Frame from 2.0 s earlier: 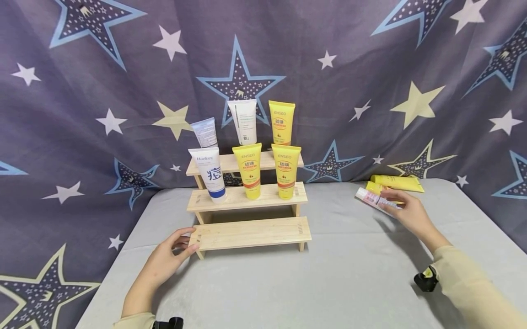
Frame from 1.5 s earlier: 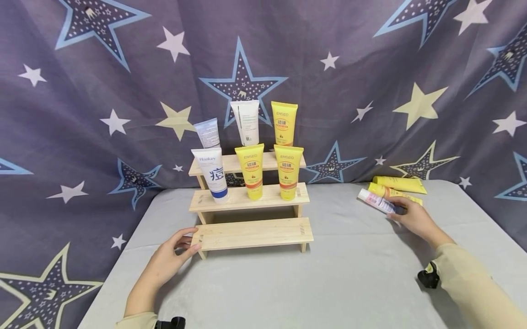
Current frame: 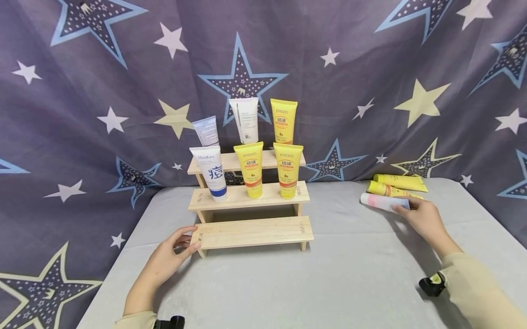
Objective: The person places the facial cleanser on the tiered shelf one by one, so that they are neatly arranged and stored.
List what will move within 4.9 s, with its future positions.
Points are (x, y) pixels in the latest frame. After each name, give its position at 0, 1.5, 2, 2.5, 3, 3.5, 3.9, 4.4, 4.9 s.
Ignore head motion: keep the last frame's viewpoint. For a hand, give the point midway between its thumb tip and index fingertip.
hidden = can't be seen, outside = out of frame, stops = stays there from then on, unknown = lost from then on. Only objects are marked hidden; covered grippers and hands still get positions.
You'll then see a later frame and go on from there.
pink and blue cleanser tube: (385, 202) (340, 213) (302, 211) (263, 218) (239, 217) (229, 219) (223, 222) (212, 221) (211, 222)
right hand: (389, 200) (343, 207) (303, 207) (263, 210) (239, 210) (227, 210) (217, 211) (205, 209) (209, 209)

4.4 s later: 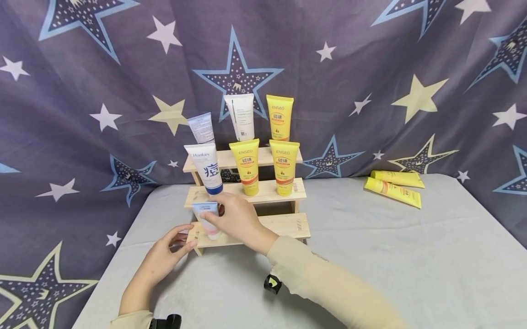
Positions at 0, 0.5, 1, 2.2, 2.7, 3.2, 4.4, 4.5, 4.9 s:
right hand: (201, 207) (205, 207) (230, 214) (337, 199) (361, 196) (383, 195) (393, 192) (392, 191) (396, 189)

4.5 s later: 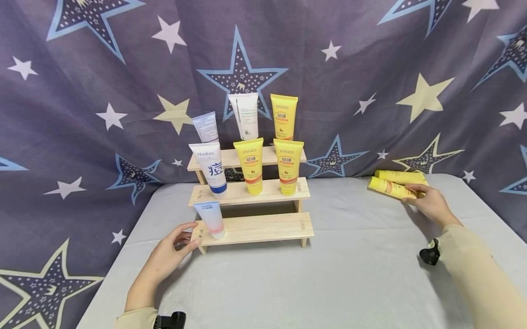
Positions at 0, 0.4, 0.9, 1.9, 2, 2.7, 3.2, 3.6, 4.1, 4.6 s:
yellow cleanser tube: (396, 190) (395, 190) (396, 190) (396, 187) (396, 187) (378, 195) (363, 200) (344, 207) (319, 216) (294, 217)
right hand: (397, 191) (401, 189) (400, 193) (401, 183) (399, 183) (381, 186) (370, 191) (350, 197) (321, 207) (293, 206)

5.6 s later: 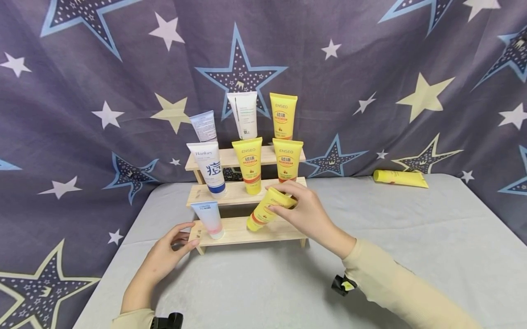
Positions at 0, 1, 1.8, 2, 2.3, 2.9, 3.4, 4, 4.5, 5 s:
yellow cleanser tube: (268, 209) (254, 209) stops
right hand: (264, 199) (243, 194) (278, 194) (300, 193) (329, 196) (378, 192) (403, 184) (406, 180) (403, 179) (399, 179)

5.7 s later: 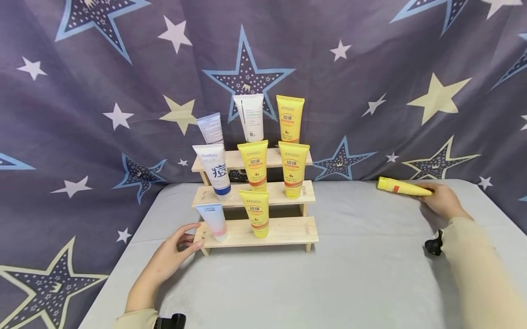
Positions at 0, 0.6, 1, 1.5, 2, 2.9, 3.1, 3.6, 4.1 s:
yellow cleanser tube: (405, 187) (406, 192) (409, 192) (395, 197) (381, 207) (350, 207) (337, 208) (315, 210) hidden
right hand: (410, 190) (410, 197) (414, 195) (398, 194) (381, 198) (349, 192) (336, 192) (313, 192) unknown

